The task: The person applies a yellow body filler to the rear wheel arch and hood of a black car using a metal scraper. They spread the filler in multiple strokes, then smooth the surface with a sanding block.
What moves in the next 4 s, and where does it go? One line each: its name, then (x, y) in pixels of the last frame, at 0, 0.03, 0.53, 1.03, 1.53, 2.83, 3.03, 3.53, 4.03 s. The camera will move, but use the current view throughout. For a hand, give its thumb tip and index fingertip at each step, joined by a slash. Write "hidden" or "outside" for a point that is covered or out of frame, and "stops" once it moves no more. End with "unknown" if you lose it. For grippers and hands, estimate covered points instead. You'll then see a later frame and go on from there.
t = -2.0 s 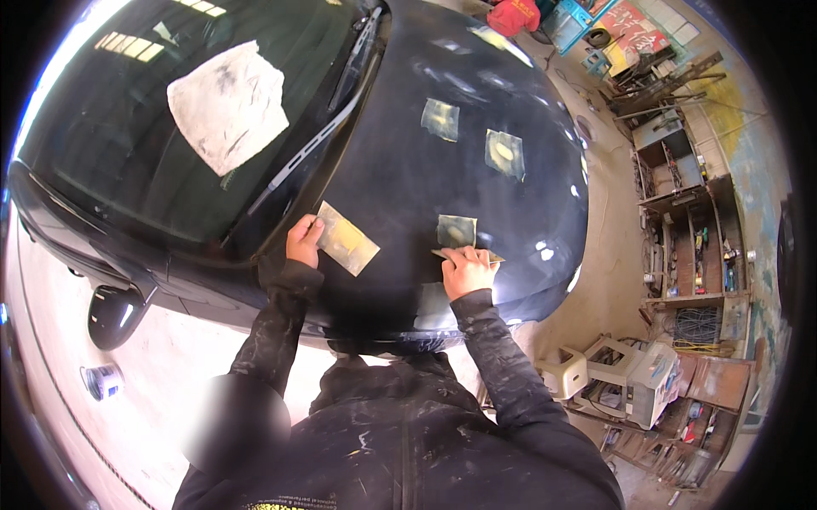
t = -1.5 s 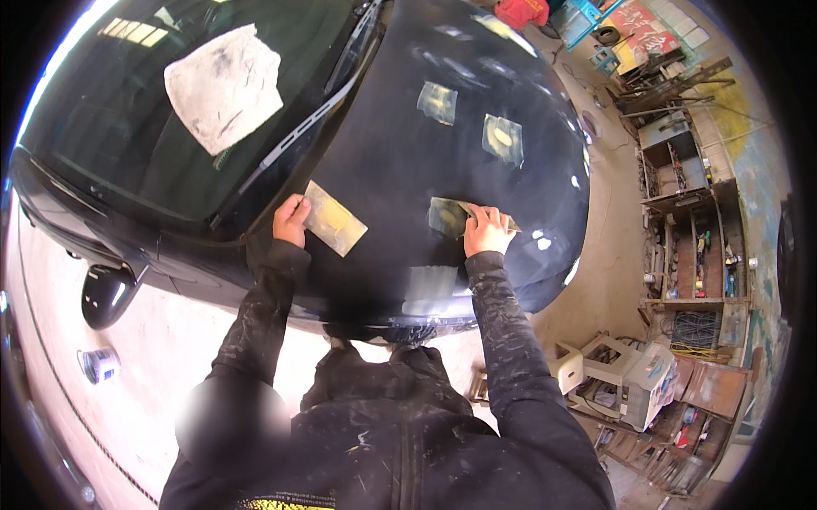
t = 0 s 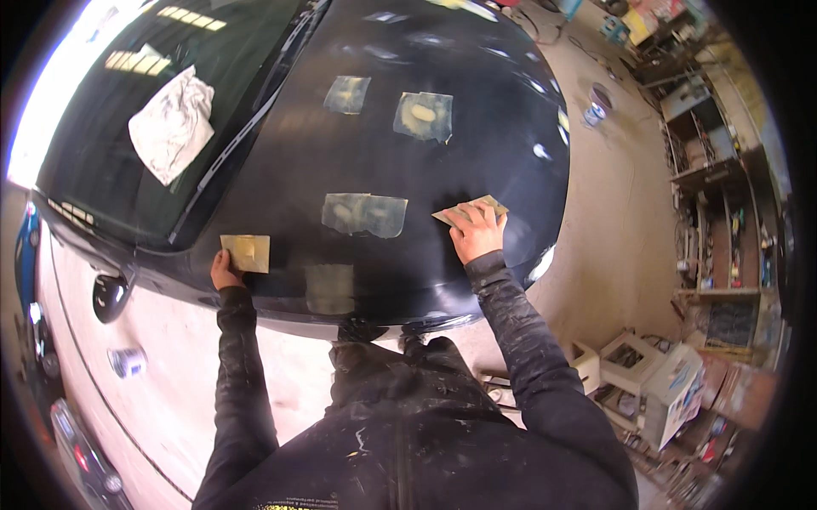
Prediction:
metal scraper with yellow filler blob: (246, 252) (246, 253) (244, 250) (243, 247) (245, 246) (231, 258) (229, 258) (236, 254) (247, 254)
metal spreading scraper: (471, 213) (471, 213) (480, 241) (488, 264) (507, 219) (509, 261) (521, 281) (465, 334) (440, 314)
left hand: (221, 250)/(228, 247) (221, 250)/(227, 247) (217, 248)/(222, 245) (219, 245)/(224, 242) (219, 245)/(223, 241) (211, 263)/(215, 257) (211, 265)/(215, 259) (216, 259)/(221, 253) (226, 257)/(231, 252)
right hand: (456, 227)/(449, 212) (457, 228)/(449, 213) (465, 258)/(457, 240) (474, 280)/(467, 263) (493, 233)/(485, 217) (500, 273)/(493, 258) (511, 292)/(504, 275) (445, 348)/(441, 327) (422, 324)/(417, 305)

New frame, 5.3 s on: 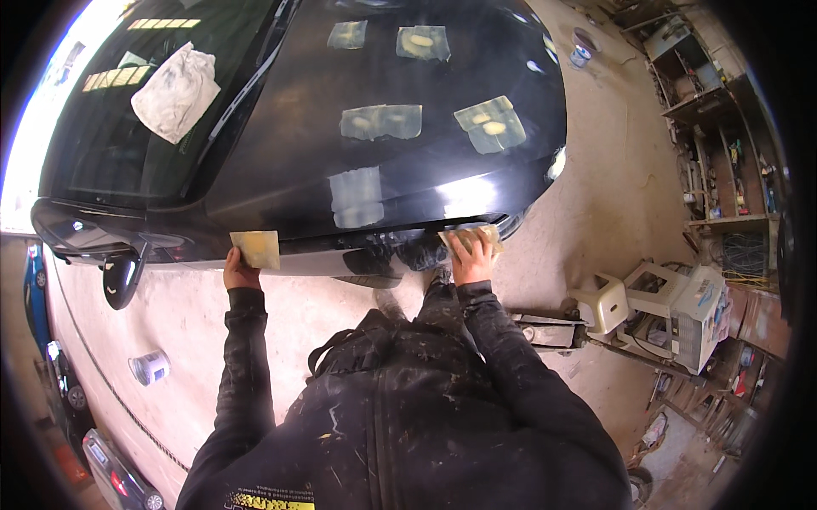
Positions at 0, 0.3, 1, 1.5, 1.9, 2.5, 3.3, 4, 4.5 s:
metal scraper with yellow filler blob: (257, 249) (259, 251) (259, 249) (289, 246) (403, 210) (538, 191) (540, 144) (569, 149) (595, 145)
metal spreading scraper: (470, 241) (468, 214) (487, 219) (521, 289) (551, 255) (601, 182) (545, 82) (525, 74) (540, 91)
left hand: (233, 249)/(238, 242) (235, 251)/(239, 243) (235, 249)/(240, 240) (266, 238)/(275, 231) (375, 189)/(383, 184) (515, 168)/(520, 170) (516, 127)/(522, 130) (544, 140)/(547, 138) (573, 135)/(574, 133)
right hand: (454, 249)/(448, 229) (453, 232)/(448, 210) (470, 233)/(466, 217) (518, 294)/(517, 283) (550, 259)/(547, 249) (604, 190)/(598, 179) (546, 98)/(534, 82) (527, 91)/(515, 78) (543, 110)/(533, 95)

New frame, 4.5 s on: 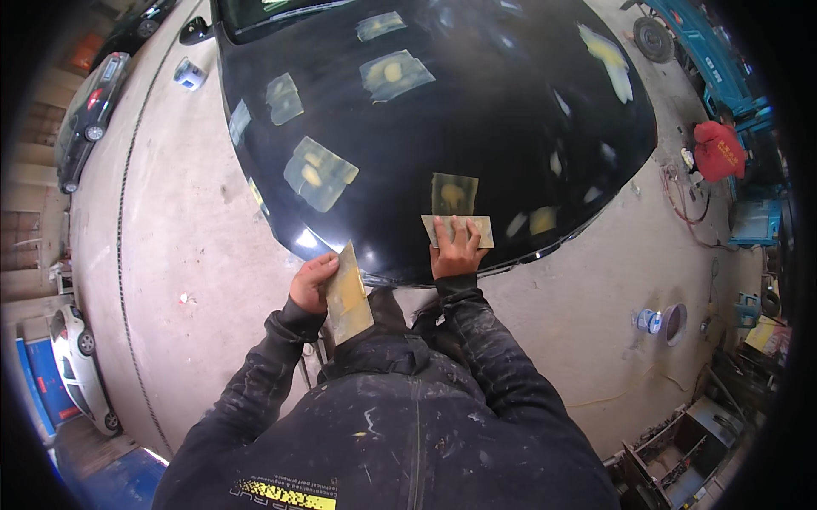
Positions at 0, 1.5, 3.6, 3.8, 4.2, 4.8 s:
metal scraper with yellow filler blob: (346, 296) (420, 233) (456, 248) (458, 246) (459, 244) (474, 284)
metal spreading scraper: (458, 232) (563, 163) (559, 177) (560, 193) (575, 189) (564, 147)
left hand: (332, 257)/(348, 263) (403, 200)/(410, 207) (429, 219)/(443, 220) (433, 215)/(447, 217) (431, 216)/(446, 217) (440, 257)/(455, 251)
right hand: (436, 246)/(437, 220) (547, 176)/(544, 154) (548, 191)/(538, 171) (547, 209)/(541, 189) (563, 203)/(556, 184) (556, 158)/(546, 146)

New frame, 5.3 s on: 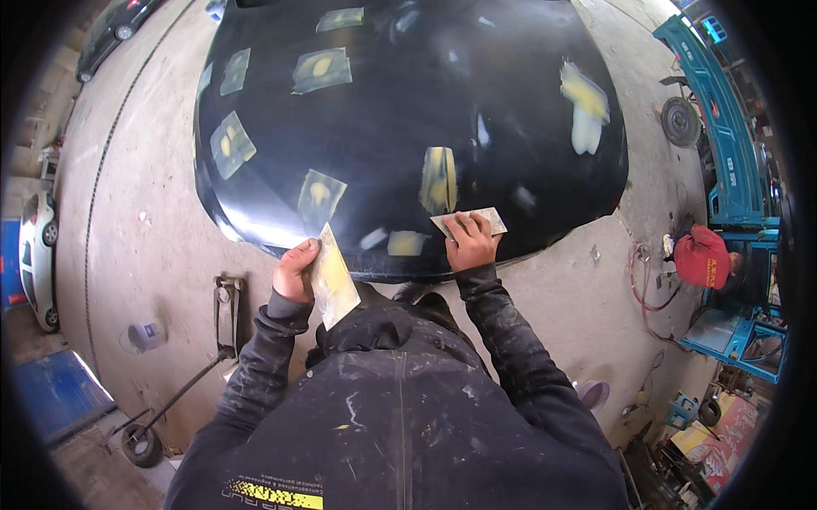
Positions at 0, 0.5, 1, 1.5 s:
metal scraper with yellow filler blob: (332, 277) (333, 266) (379, 189) (311, 117)
metal spreading scraper: (468, 224) (511, 206) (478, 182) (480, 148)
left hand: (310, 245)/(327, 245) (291, 242)/(307, 246) (321, 158)/(344, 165) (258, 130)/(271, 135)
right hand: (452, 236)/(447, 218) (525, 207)/(515, 194) (507, 202)/(472, 144) (477, 199)/(472, 146)

